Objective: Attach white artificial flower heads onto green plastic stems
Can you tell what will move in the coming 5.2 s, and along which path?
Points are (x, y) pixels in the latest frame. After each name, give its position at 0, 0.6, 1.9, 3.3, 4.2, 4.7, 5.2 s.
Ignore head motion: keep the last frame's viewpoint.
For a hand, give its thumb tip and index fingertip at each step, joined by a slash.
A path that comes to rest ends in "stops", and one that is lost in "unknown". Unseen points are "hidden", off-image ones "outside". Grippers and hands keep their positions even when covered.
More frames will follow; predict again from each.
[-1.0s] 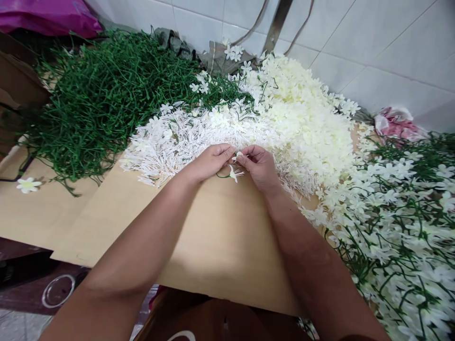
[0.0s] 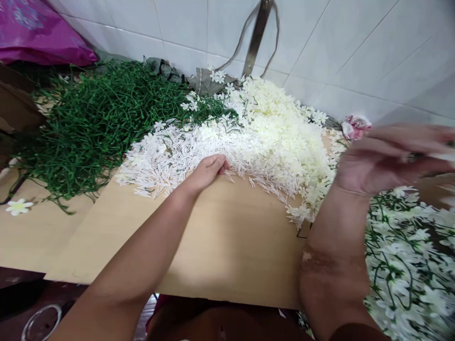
white flower head: hidden hidden (266, 139) (229, 154) (224, 156) (224, 155) (226, 153)
left hand: (229, 153)/(229, 170) (231, 164)/(228, 175) (232, 165)/(229, 174) (223, 155)/(223, 154) (220, 151)/(218, 157) (225, 149)/(220, 155) (225, 149)/(221, 151)
right hand: (343, 124)/(341, 139) (243, 150)/(247, 147) (255, 140)/(260, 143) (229, 149)/(237, 147) (227, 154)/(232, 155) (226, 153)/(229, 154) (232, 152)/(234, 155)

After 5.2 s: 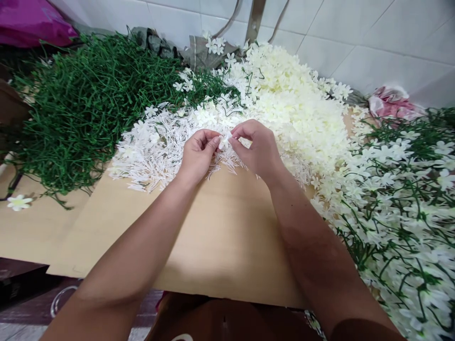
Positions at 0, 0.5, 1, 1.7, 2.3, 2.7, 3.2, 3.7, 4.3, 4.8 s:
white flower head: (225, 140) (221, 143) (222, 143) (225, 146) (224, 143) (225, 144) (220, 145) (233, 143) (225, 145) (219, 156)
green forked plastic stem: hidden hidden hidden hidden hidden hidden hidden hidden (154, 90) (197, 172)
left hand: (224, 136)/(219, 138) (223, 137)/(219, 137) (224, 138)/(219, 138) (225, 145)/(219, 147) (222, 145)/(218, 147) (227, 143)/(220, 141) (224, 142)/(218, 145) (179, 107)/(174, 104) (167, 67)/(160, 67) (211, 162)/(204, 168)
right hand: (232, 139)/(235, 143) (222, 142)/(228, 144) (223, 142)/(231, 145) (231, 141)/(236, 144) (225, 145)/(229, 147) (224, 142)/(233, 143) (216, 145)/(227, 144) (220, 141)/(230, 143) (226, 145)/(230, 143) (217, 157)/(224, 154)

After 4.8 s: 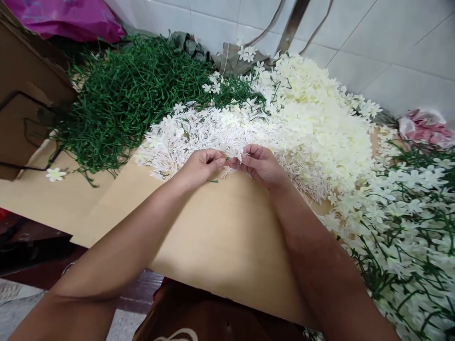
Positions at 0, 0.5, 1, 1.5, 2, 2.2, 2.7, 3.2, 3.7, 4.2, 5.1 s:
white flower head: (240, 156) (231, 160) (227, 166) (226, 169) (225, 173) (226, 170) (226, 168) (230, 168) (228, 169) (226, 167) (229, 162)
green forked plastic stem: (215, 169) (212, 176) (209, 180) (208, 181) (209, 184) (208, 182) (210, 182) (213, 183) (216, 179) stops
left hand: (231, 161)/(223, 166) (229, 164)/(227, 169) (228, 168)/(221, 172) (228, 172)/(222, 174) (222, 176)/(221, 179) (225, 172)/(220, 175) (224, 170)/(220, 176) (229, 167)/(226, 176) (237, 165)/(221, 173) (229, 164)/(222, 173) (226, 157)/(225, 169)
right hand: (240, 157)/(244, 156) (230, 163)/(238, 161) (222, 172)/(233, 165) (221, 175)/(233, 170) (218, 177)/(232, 174) (221, 176)/(233, 169) (225, 172)/(232, 168) (228, 173)/(233, 167) (225, 178)/(235, 170) (222, 171)/(233, 168) (229, 164)/(230, 163)

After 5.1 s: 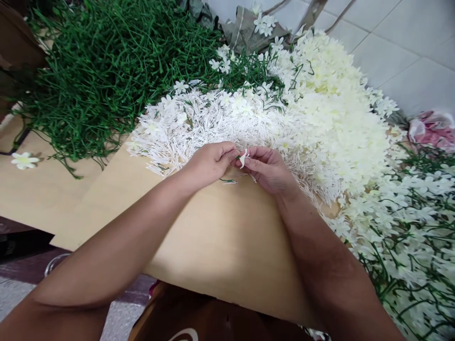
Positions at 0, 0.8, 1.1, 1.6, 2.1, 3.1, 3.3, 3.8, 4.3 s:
white flower head: (243, 158) (233, 163) (230, 164) (249, 149) (249, 148) (241, 157) (241, 158) (236, 152) (237, 158)
green forked plastic stem: (226, 174) (219, 166) (211, 149) (232, 149) (233, 139) (229, 151) (229, 152) (225, 152) (225, 156)
left hand: (237, 152)/(233, 165) (226, 130)/(223, 135) (210, 113)/(208, 113) (241, 152)/(243, 145) (240, 146)/(230, 145) (237, 157)/(230, 158) (237, 155)/(232, 156) (232, 154)/(229, 156) (237, 158)/(231, 158)
right hand: (244, 161)/(242, 159) (234, 165)/(236, 164) (227, 167)/(231, 164) (252, 150)/(253, 150) (253, 147)/(250, 153) (241, 160)/(245, 154) (246, 157)/(245, 153) (239, 153)/(240, 157) (237, 158)/(242, 156)

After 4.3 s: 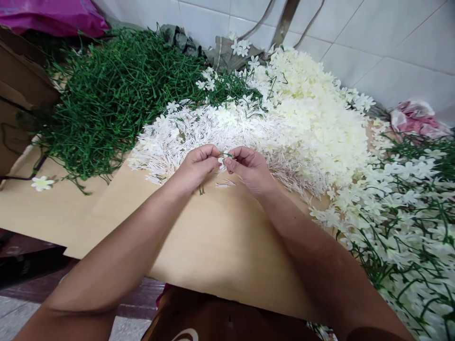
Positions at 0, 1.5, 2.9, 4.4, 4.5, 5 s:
white flower head: (223, 163) (237, 155) (227, 165) (231, 158) (231, 160) (228, 169)
green forked plastic stem: (213, 162) (215, 162) (210, 182) (218, 179) (218, 182) (220, 189)
left hand: (223, 163)/(219, 163) (227, 145)/(220, 163) (226, 159)/(217, 172) (235, 155)/(221, 168) (236, 157)/(222, 170) (231, 164)/(221, 177)
right hand: (221, 162)/(228, 161) (237, 157)/(243, 157) (221, 171)/(234, 167) (225, 164)/(236, 159) (226, 165)/(236, 161) (221, 176)/(236, 169)

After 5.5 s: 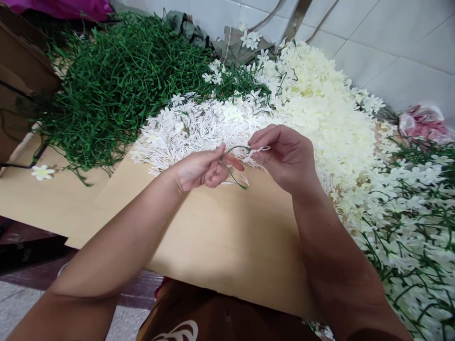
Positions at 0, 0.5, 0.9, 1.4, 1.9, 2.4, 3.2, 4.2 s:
white flower head: (259, 150) (243, 184) (228, 170) (237, 219) stops
green forked plastic stem: (227, 163) (222, 192) (204, 169) (218, 205) stops
white flower head: hidden hidden hidden hidden (178, 124) (222, 145) (230, 153) (249, 150)
left hand: (233, 142)/(237, 169) (247, 205)/(238, 206) (220, 162)/(224, 151) (221, 179)/(221, 179) (182, 128)/(180, 127) (222, 147)/(219, 142) (232, 158)/(228, 150) (227, 188)/(227, 193)
right hand: (250, 153)/(258, 153) (248, 180)/(248, 189) (247, 177)/(241, 171) (237, 166)/(231, 171) (247, 147)/(252, 151) (239, 150)/(244, 149) (236, 155)/(239, 158) (250, 152)/(251, 145)

